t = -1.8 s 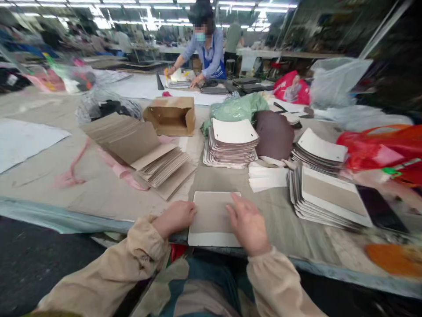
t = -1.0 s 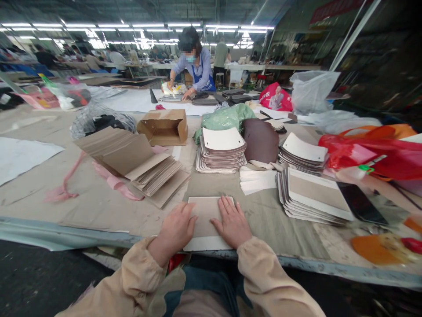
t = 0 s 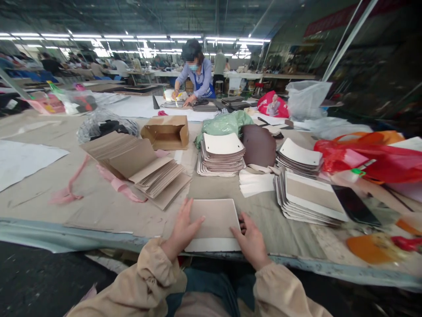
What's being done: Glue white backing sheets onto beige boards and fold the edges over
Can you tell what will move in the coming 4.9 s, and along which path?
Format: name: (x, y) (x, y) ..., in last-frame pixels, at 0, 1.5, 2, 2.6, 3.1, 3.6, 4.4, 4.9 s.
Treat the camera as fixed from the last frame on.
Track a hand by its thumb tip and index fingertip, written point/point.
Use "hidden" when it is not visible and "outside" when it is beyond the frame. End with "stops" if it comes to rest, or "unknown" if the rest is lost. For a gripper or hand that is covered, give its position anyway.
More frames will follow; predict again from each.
amber glue bottle with red nozzle: (373, 247) (373, 247) (314, 236) (250, 224) (217, 217) (219, 217) (252, 230) (218, 209)
left hand: (203, 215)/(194, 198) (196, 209)/(190, 198) (194, 225)/(199, 219) (195, 233)/(197, 226) (195, 231)/(196, 230) (195, 232)/(195, 230) (195, 231)/(197, 228) (195, 231)/(198, 228)
right hand: (236, 225)/(240, 211) (393, 248)/outside unknown

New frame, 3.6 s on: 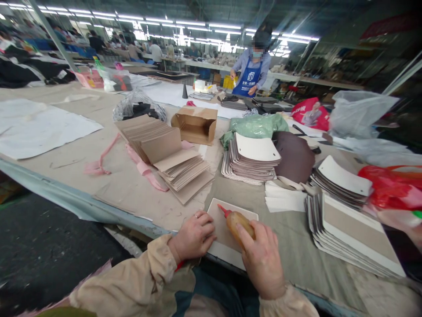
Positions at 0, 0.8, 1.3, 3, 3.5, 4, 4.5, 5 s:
amber glue bottle with red nozzle: (239, 226) (274, 250) (237, 217) (414, 315) stops
white backing strip: (286, 203) (286, 203) (286, 203) (293, 200) (306, 205) (286, 258) (246, 255) (237, 216)
left hand: (216, 237)/(215, 235) (215, 235)/(217, 233) (215, 236)/(219, 233) (279, 209)/(274, 205) (290, 204)/(286, 207) (270, 269)/(278, 254) (232, 256)/(240, 236) (221, 211)/(212, 216)
right hand: (251, 240)/(236, 225) (290, 269)/(279, 248) (247, 227)/(253, 211) unknown

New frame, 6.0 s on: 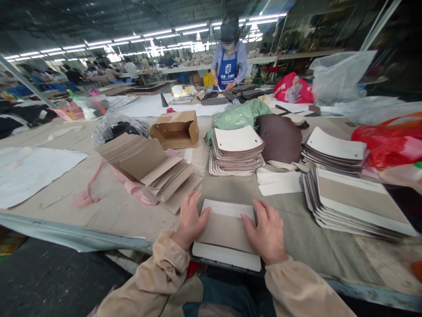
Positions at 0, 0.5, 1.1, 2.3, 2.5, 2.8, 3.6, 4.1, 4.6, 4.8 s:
beige board with white backing: (228, 233) (228, 233) (228, 233) (228, 233) (229, 234) (228, 235) (238, 240) (250, 244) (252, 242) (250, 239)
white backing strip: (228, 210) (229, 210) (229, 210) (229, 210) (229, 211) (229, 212) (240, 213) (252, 216) (254, 214) (251, 211)
left hand: (207, 207)/(202, 193) (217, 232)/(219, 217) (218, 232)/(219, 216) (216, 232)/(219, 217) (208, 224)/(210, 209) (204, 219)/(195, 203) (217, 224)/(218, 215) (228, 229)/(227, 219) (234, 229)/(233, 222) (232, 228)/(232, 222)
right hand: (246, 215)/(252, 201) (230, 232)/(231, 214) (229, 232)/(230, 215) (248, 222)/(251, 207) (253, 218)/(260, 208) (251, 223)/(259, 209) (268, 230)/(258, 215) (287, 238)/(275, 223) (292, 238)/(281, 225) (286, 235)/(272, 225)

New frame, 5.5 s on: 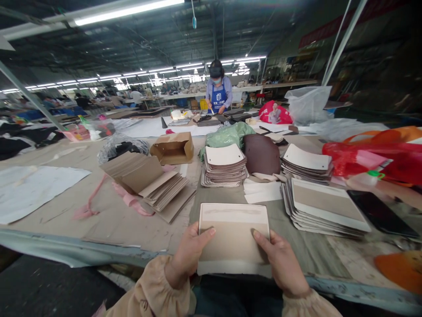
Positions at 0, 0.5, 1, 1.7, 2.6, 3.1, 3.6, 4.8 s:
beige board with white backing: (233, 240) (233, 237) (233, 235) (233, 304) outside outside outside outside
white backing strip: (233, 215) (234, 214) (234, 217) (234, 266) (232, 289) (230, 295) (229, 292) (233, 291)
left hand: (217, 230)/(218, 223) (211, 219)/(216, 218) (215, 221)/(217, 219) (211, 260)/(219, 257) (204, 257)/(208, 267) (202, 263)/(206, 270) (204, 261)/(208, 266) (206, 259)/(212, 264)
right hand: (255, 232)/(249, 225) (254, 232)/(248, 225) (266, 219)/(258, 212) (268, 257)/(264, 271) (267, 286)/(259, 276) (265, 290)/(259, 285) (270, 292)/(260, 284) outside/(267, 311)

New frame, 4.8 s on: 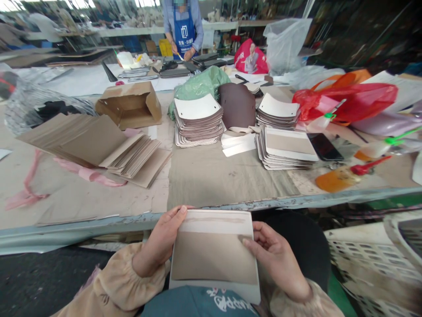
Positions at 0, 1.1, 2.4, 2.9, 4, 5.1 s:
left hand: (188, 207)/(195, 210) (186, 209)/(197, 212) (186, 236)/(192, 216) (189, 234)/(193, 222) (185, 235)/(192, 221) (198, 215)/(202, 214)
right hand: (244, 239)/(242, 229) (243, 242)/(242, 235) (246, 239)/(244, 231) (246, 239)/(247, 239) (243, 242)/(242, 234) (254, 227)/(244, 221)

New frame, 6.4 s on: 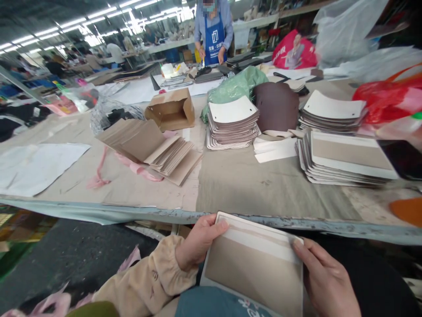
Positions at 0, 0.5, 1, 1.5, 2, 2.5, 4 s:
beige board with white backing: (255, 265) (255, 264) (256, 266) (255, 268) (255, 268) (252, 234) (240, 191)
white backing strip: (259, 239) (261, 237) (261, 238) (260, 237) (258, 235) (252, 206) (238, 173)
left hand: (230, 223)/(236, 225) (228, 222)/(232, 221) (228, 219)/(232, 222) (230, 223)/(235, 220) (230, 215)/(234, 220) (227, 195)/(233, 200) (218, 201)/(216, 183)
right hand: (294, 245)/(290, 242) (294, 245)/(292, 244) (295, 247)/(292, 248) (295, 246)/(292, 248) (294, 243)/(290, 248) (281, 205)/(279, 209) (260, 170)/(260, 178)

